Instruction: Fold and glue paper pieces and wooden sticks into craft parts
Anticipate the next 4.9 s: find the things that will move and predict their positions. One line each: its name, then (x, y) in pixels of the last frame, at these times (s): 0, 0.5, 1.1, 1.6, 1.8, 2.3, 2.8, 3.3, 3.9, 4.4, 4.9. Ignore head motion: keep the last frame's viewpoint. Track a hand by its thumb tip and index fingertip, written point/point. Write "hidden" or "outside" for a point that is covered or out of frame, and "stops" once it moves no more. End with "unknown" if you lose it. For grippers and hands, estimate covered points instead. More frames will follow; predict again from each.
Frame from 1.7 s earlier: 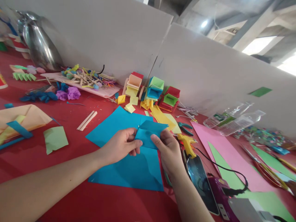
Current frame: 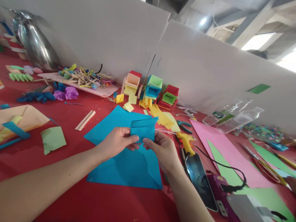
small folded blue paper: (143, 129) (144, 131) (142, 138) (143, 138) (144, 137) (141, 135) (144, 146) stops
left hand: (141, 136)/(140, 140) (139, 130)/(132, 140) (138, 127)/(139, 137) (142, 131)/(140, 136) (141, 132)/(140, 135) (139, 131)/(138, 134) (137, 146)/(143, 127) (139, 144)/(145, 128) (141, 144)/(147, 132) (144, 146)/(143, 147) (143, 144)/(137, 154)
right hand: (144, 139)/(146, 138) (150, 134)/(149, 133) (152, 138)/(145, 131) (156, 138)/(144, 132) (155, 137)/(144, 130) (153, 138)/(141, 131) (143, 139)/(141, 140) (147, 136)/(146, 138) stops

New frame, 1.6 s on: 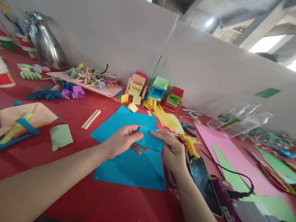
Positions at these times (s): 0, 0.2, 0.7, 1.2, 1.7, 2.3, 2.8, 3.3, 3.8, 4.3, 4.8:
small folded blue paper: (149, 139) (149, 139) (146, 136) (149, 148) (151, 147) (150, 147) (150, 148) (150, 148) (151, 148) (149, 141) (147, 136)
left hand: (148, 133)/(146, 137) (147, 133)/(145, 136) (145, 132)/(143, 136) (142, 147)/(149, 129) (144, 145)/(151, 130) (146, 145)/(152, 134) (149, 148)/(148, 149) (148, 145)/(142, 155) (148, 144)/(142, 155) (147, 138)/(141, 148) (145, 134)/(140, 144)
right hand: (161, 140)/(150, 133) (161, 139)/(150, 132) (159, 140)/(147, 132) (148, 140)/(146, 141) (153, 137)/(151, 140) (153, 137)/(152, 140) (154, 137)/(152, 140) (154, 136)/(152, 139) (154, 136)/(153, 138) (154, 135)/(154, 135) (155, 134)/(153, 134)

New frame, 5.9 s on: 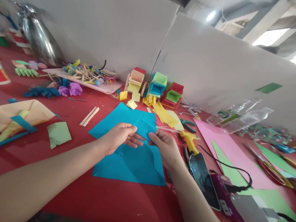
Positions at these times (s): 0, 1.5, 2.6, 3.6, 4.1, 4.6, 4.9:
small folded blue paper: (145, 129) (142, 131) (143, 131) (142, 141) (143, 132) (148, 129) (148, 130)
left hand: (138, 127)/(136, 132) (142, 136)/(140, 133) (142, 126)/(136, 131) (144, 131)/(135, 140) (140, 124)/(136, 130) (144, 129)/(141, 134) (146, 133)/(142, 138)
right hand: (149, 132)/(153, 140) (145, 139)/(146, 135) (145, 139)/(147, 134) (146, 138)/(148, 140) (152, 133)/(152, 133) (156, 130)/(156, 131) (155, 130)/(155, 131)

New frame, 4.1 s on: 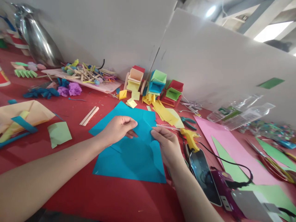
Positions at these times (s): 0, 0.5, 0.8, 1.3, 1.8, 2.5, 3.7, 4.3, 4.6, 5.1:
small folded blue paper: (143, 130) (148, 127) (148, 128) (148, 138) (149, 139) (150, 140) (146, 137) (141, 123) (143, 134) (146, 130)
left hand: (140, 122)/(136, 128) (143, 128)/(141, 132) (145, 131)/(142, 136) (145, 137)/(139, 146) (145, 137)/(142, 147) (147, 136)/(141, 147) (145, 133)/(136, 139) (134, 113)/(124, 122) (142, 124)/(131, 133) (143, 128)/(137, 134)
right hand: (152, 131)/(152, 131) (156, 128)/(156, 129) (155, 128)/(155, 129) (151, 130)/(149, 131) (152, 131)/(151, 131) (152, 131)/(151, 131) (151, 131)/(150, 136) (157, 127)/(154, 128) (145, 134)/(147, 129) (146, 133)/(147, 133)

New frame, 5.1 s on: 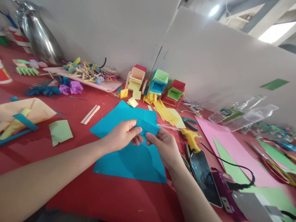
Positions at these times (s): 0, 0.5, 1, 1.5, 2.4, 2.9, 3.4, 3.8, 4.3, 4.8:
small folded blue paper: (147, 129) (147, 127) (147, 127) (148, 127) (146, 130) (147, 128) (146, 137) (147, 138) (148, 138) (147, 129)
left hand: (144, 127)/(138, 133) (143, 128)/(142, 119) (144, 129)/(141, 125) (143, 124)/(142, 126) (143, 124)/(137, 129) (149, 132)/(151, 127) (146, 137)/(150, 132) (149, 135)/(149, 138) (149, 136)/(146, 143) (146, 131)/(140, 143)
right hand: (147, 133)/(148, 132) (147, 132)/(150, 131) (148, 131)/(151, 129) (150, 131)/(152, 127) (143, 138)/(152, 117) (144, 136)/(147, 121) (153, 130)/(151, 129) (155, 132)/(153, 134) (152, 134)/(151, 135) (148, 134)/(154, 120)

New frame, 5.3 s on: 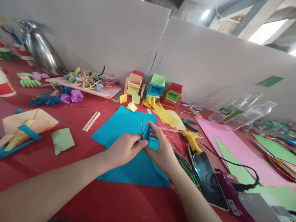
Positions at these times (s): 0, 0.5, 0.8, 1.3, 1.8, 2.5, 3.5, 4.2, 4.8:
small folded blue paper: (148, 136) (149, 135) (148, 133) (148, 135) (148, 133) (147, 140) (138, 121) (142, 129) (142, 128)
left hand: (148, 140)/(142, 150) (147, 138)/(146, 142) (141, 130)/(137, 132) (144, 133)/(136, 130) (137, 137)/(139, 125) (147, 140)/(148, 143) (131, 116)/(143, 120) (139, 123)/(136, 129) (140, 128)/(134, 136)
right hand: (143, 143)/(148, 121) (143, 143)/(148, 120) (150, 135)/(148, 128) (148, 137)/(144, 134) (155, 131)/(152, 133) (149, 137)/(149, 129) (141, 145)/(140, 138) (149, 139)/(148, 129) (141, 148)/(140, 140)

